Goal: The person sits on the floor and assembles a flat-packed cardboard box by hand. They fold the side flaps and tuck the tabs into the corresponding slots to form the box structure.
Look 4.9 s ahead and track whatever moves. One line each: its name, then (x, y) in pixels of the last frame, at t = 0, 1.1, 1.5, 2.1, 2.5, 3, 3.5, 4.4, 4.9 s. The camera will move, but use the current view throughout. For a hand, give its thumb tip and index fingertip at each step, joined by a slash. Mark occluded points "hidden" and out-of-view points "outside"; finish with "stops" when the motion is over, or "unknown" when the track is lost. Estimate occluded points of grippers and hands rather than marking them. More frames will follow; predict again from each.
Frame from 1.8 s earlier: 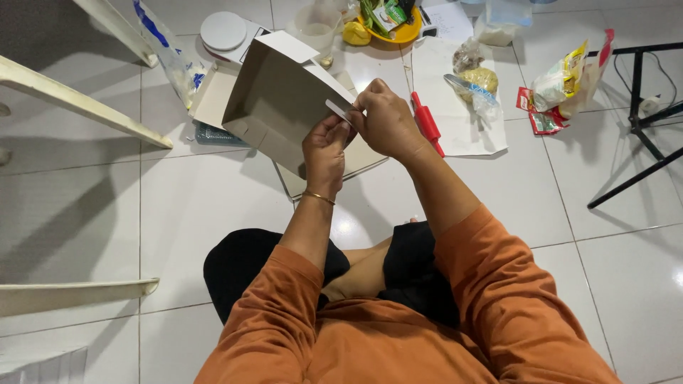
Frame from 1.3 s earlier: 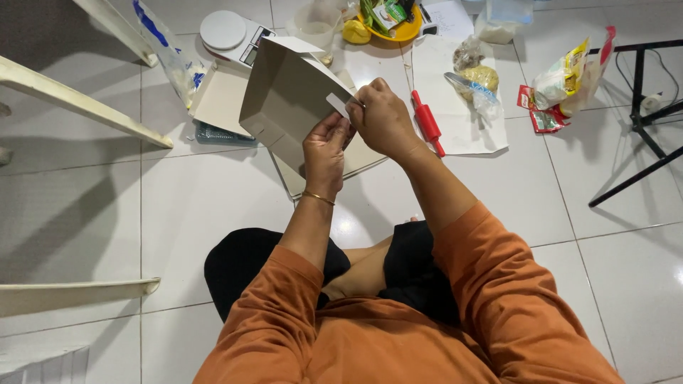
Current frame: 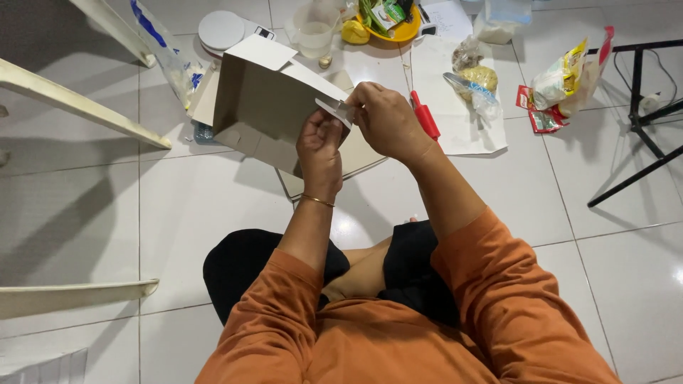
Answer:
white cardboard box with brown interior: (280, 103) (286, 99) (284, 88) (306, 83) (322, 91) (322, 105) (319, 100) (319, 104) (310, 108)
left hand: (338, 119)/(331, 107) (329, 118)/(328, 115) (339, 116)/(326, 110) (303, 107)/(291, 92) (307, 98)/(307, 97) (286, 89)/(289, 96) (281, 78)/(272, 95) (277, 80)/(264, 95) (288, 105)/(285, 105)
right hand: (356, 108)/(354, 110) (338, 118)/(344, 117) (342, 119)/(352, 128) (354, 131)/(378, 113) (325, 109)/(339, 100) (355, 86)/(348, 91) (367, 66)/(346, 66) (367, 68)/(349, 63) (343, 91)/(338, 72)

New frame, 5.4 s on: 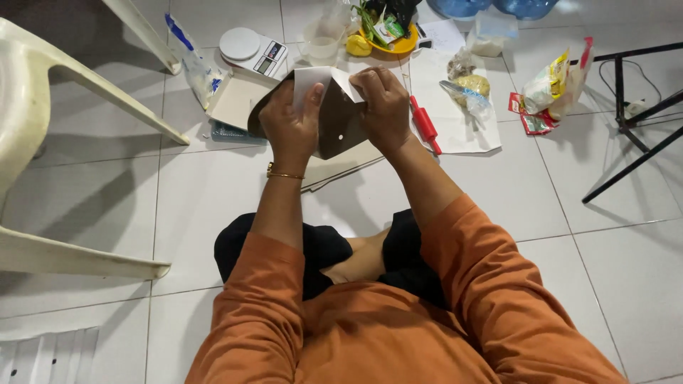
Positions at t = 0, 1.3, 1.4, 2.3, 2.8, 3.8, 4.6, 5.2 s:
white cardboard box with brown interior: (324, 109) (310, 113) (307, 116) (299, 118) (301, 106) (307, 114) (305, 121) (303, 124)
left hand: (318, 85)/(308, 91) (324, 104)/(316, 116) (326, 107)/(318, 129) (327, 117)/(336, 132) (327, 125)/(329, 124) (324, 118)/(323, 116) stops
right hand: (352, 84)/(357, 80) (341, 91)/(338, 83) (341, 93)/(339, 88) (333, 106)/(331, 97) (330, 103)/(332, 100) (330, 103)/(335, 105) (330, 110)/(334, 111) (328, 114)/(332, 115)

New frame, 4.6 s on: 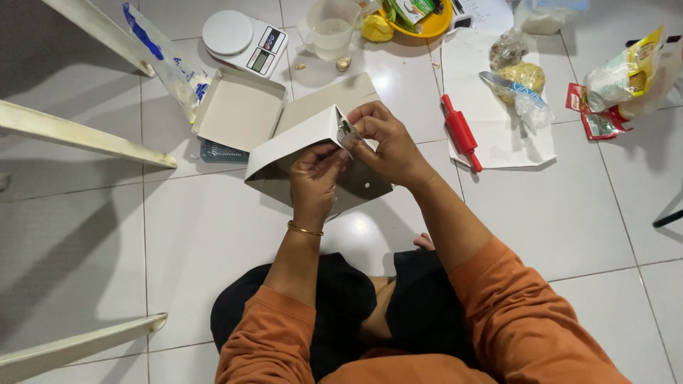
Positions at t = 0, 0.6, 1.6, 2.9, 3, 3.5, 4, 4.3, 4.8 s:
white cardboard box with brown interior: (316, 156) (314, 159) (309, 164) (309, 166) (308, 167) (302, 166) (299, 167) (307, 168) (318, 153)
left hand: (347, 153)/(339, 147) (341, 153)/(337, 152) (338, 153)/(336, 150) (338, 154)/(339, 150) (340, 154)/(340, 149) (341, 153)/(343, 158) (345, 153)/(349, 150) (341, 151)/(340, 143) (332, 151)/(330, 151)

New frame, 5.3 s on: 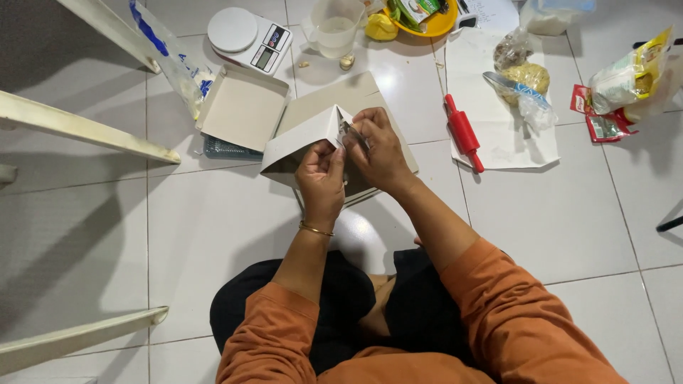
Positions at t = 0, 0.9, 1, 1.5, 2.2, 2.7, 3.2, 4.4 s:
white cardboard box with brown interior: (322, 149) (326, 149) (330, 147) (330, 144) (330, 147) (321, 159) (321, 159) (311, 160)

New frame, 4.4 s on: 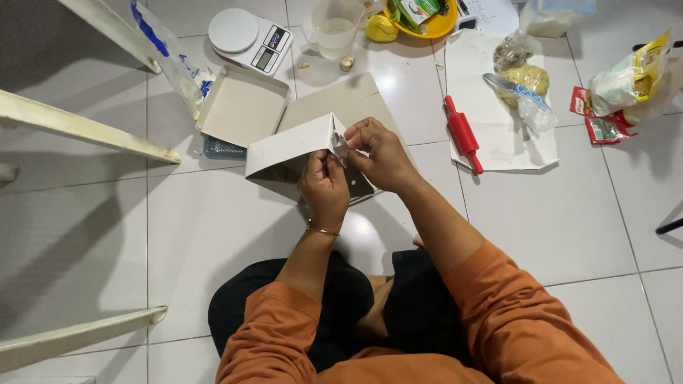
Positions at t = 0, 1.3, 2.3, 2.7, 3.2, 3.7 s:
white cardboard box with brown interior: (309, 160) (334, 140) (325, 159) (329, 122) (345, 126) (357, 128)
left hand: (329, 156)/(333, 153) (329, 148)/(332, 161) (355, 161)/(343, 170) (375, 180)/(380, 181) (305, 157)/(277, 134) (316, 169)/(307, 137)
right hand: (345, 154)/(349, 151) (337, 157)/(358, 111) (355, 159)/(353, 151) (367, 154)/(388, 109) (399, 123)/(391, 113) (403, 123)/(408, 126)

